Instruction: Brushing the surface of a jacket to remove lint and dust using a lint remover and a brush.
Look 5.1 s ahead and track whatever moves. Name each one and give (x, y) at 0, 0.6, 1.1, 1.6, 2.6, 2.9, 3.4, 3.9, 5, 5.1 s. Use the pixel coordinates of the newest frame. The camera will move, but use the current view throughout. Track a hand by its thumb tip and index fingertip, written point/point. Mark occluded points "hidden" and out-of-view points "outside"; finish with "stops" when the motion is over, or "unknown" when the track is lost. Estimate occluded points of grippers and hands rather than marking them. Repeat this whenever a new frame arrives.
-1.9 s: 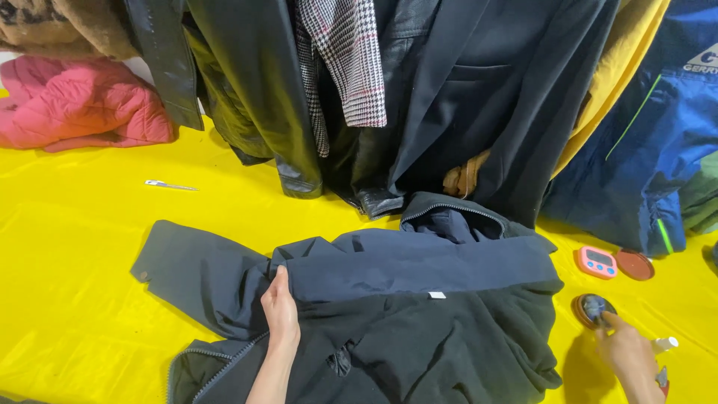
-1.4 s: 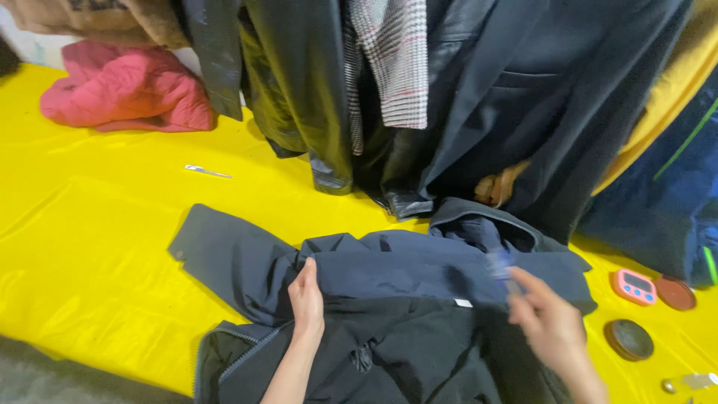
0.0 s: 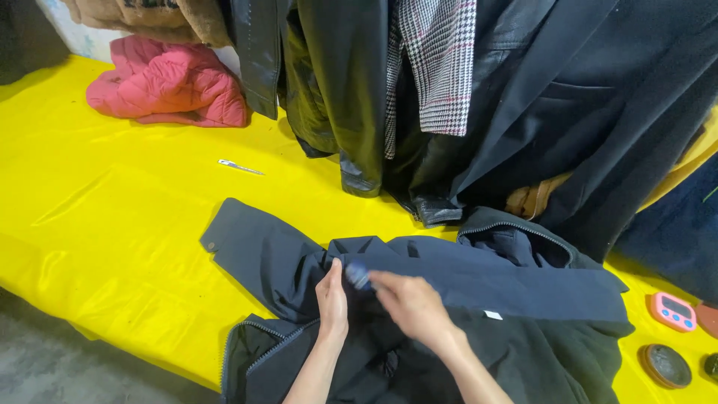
cloth-tipped brush with thin handle: (360, 276) (396, 295) (420, 298) (460, 285) (374, 291) (355, 270) (355, 287) (378, 282) (437, 292) (458, 286)
left hand: (339, 262)/(352, 260) (353, 265)/(348, 254) (350, 263)/(347, 253) (347, 264)/(351, 256) (345, 264)/(351, 258) (339, 261)/(354, 264) stops
right hand: (377, 291)/(367, 276) (418, 312)/(404, 293) (443, 315)/(428, 298) (483, 304)/(469, 286) (397, 308)/(382, 290) (367, 290)/(361, 270) (373, 305)/(362, 286) (396, 301)/(387, 282) (459, 309)/(446, 297) (475, 304)/(468, 290)

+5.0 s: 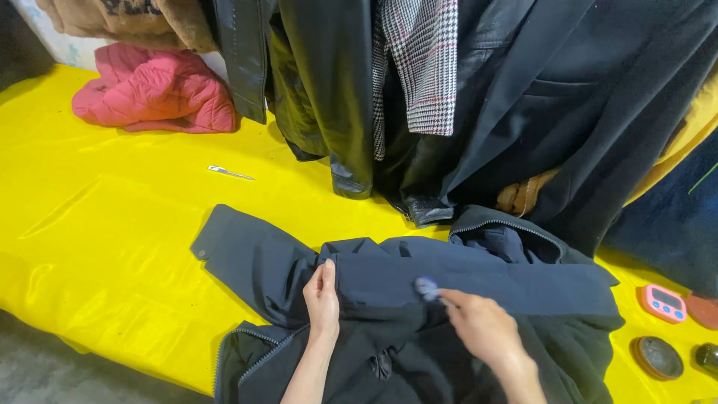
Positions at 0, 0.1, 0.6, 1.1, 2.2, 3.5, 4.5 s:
cloth-tipped brush with thin handle: (429, 291) (450, 284) (439, 273) (393, 270) (379, 281) (420, 294) (365, 280)
left hand: (330, 264)/(345, 272) (331, 263)/(346, 272) (331, 264)/(342, 263) (331, 263)/(344, 265) (336, 265)/(340, 261) (331, 264)/(336, 260) (329, 264)/(334, 259)
right hand: (450, 307)/(438, 295) (467, 301)/(459, 288) (458, 290)/(451, 273) (413, 287)/(403, 270) (401, 298)/(389, 282) (443, 312)/(432, 300) (386, 302)/(375, 283)

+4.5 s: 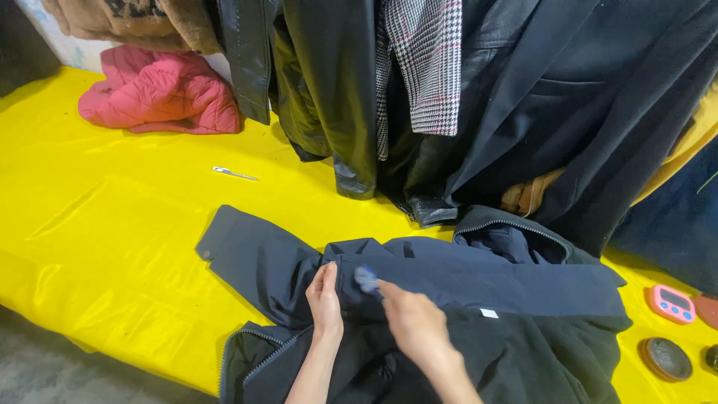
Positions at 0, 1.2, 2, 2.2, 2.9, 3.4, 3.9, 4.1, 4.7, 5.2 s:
cloth-tipped brush with thin handle: (368, 281) (404, 297) (366, 270) (356, 296) (413, 295) (364, 273) (385, 268) (351, 268) (594, 334) (676, 361)
right hand: (389, 302)/(378, 284) (426, 314)/(413, 300) (384, 289)/(374, 271) (380, 309)/(365, 294) (438, 310)/(424, 299) (380, 294)/(373, 274) (403, 283)/(395, 268) (362, 289)/(360, 268) (607, 364)/(603, 334) (707, 395)/(696, 365)

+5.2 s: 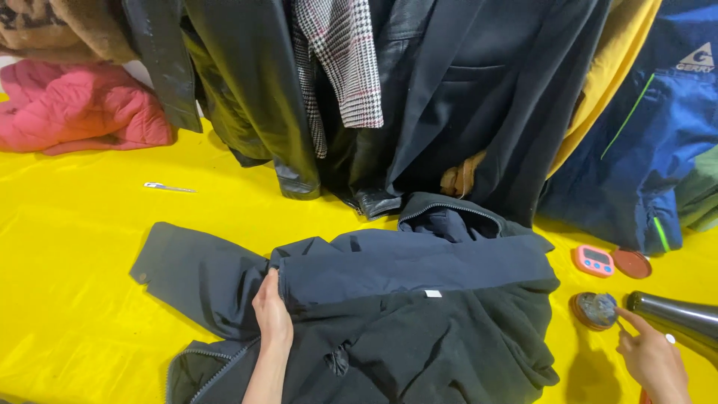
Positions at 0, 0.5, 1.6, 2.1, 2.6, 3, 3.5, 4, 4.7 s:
cloth-tipped brush with thin handle: (601, 311) (596, 311) (598, 311) (601, 314) (595, 310) (597, 310) (574, 271) (345, 299) (341, 263)
left hand: (271, 271)/(274, 263) (272, 271)/(275, 263) (274, 270)/(274, 265) (273, 272)/(280, 264) (274, 270)/(274, 266) (274, 270)/(275, 266) (276, 268)/(281, 260) (288, 269)/(288, 264) (285, 268)/(294, 263)
right hand: (627, 337)/(617, 312) (617, 330)/(605, 311) (616, 329)/(610, 309) (621, 333)/(618, 313) (614, 334)/(603, 310) (613, 325)/(608, 313) (589, 294)/(588, 274) (379, 305)/(358, 292) (368, 274)/(358, 258)

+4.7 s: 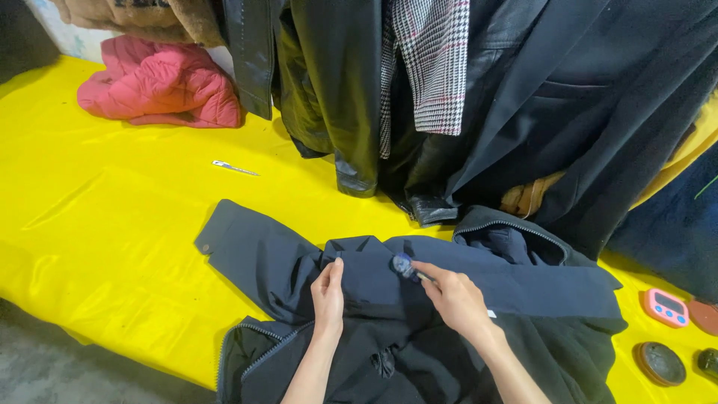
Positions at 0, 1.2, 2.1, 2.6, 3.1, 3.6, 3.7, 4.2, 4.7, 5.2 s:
cloth-tipped brush with thin handle: (405, 267) (676, 367) (663, 368) stops
small spray bottle with white nozzle: outside outside (633, 338) (560, 295) (414, 294) (435, 296) (437, 292) (435, 269) (362, 277) (380, 280)
left hand: (340, 262)/(347, 258) (329, 261)/(335, 255) (329, 260)/(331, 254) (345, 265)/(345, 261) (342, 265)/(341, 260) (342, 264)/(342, 259) (342, 264)/(339, 260) (341, 265)/(341, 260) (333, 263)/(338, 258) (330, 263)/(343, 263)
right hand: (422, 282)/(413, 264) (705, 401)/(697, 375) outside (538, 294)/(543, 272) (402, 305)/(411, 276) (418, 301)/(422, 276) (421, 295)/(427, 276) (423, 271)/(428, 257) (351, 281)/(352, 265) (374, 285)/(374, 272)

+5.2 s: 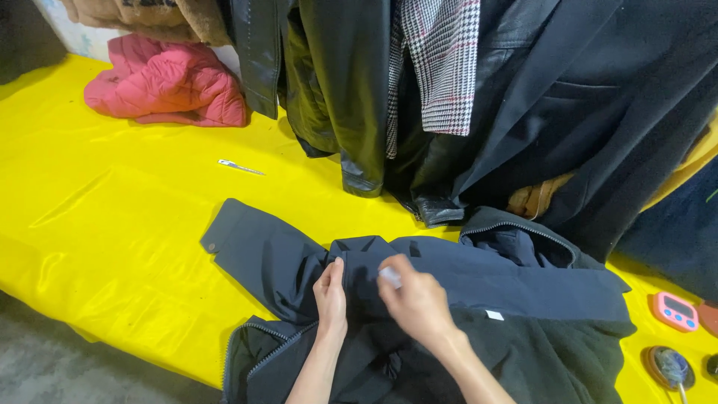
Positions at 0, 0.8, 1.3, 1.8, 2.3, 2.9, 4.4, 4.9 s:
small spray bottle with white nozzle: (392, 278) (437, 263) (381, 274) (450, 289) (418, 263) (448, 299) (423, 306) (417, 288)
right hand: (384, 283)/(384, 271) (424, 265)/(429, 251) (368, 278)/(370, 261) (437, 293)/(442, 278) (410, 264)/(413, 253) (441, 303)/(440, 291) (415, 312)/(414, 299) (412, 292)/(410, 279)

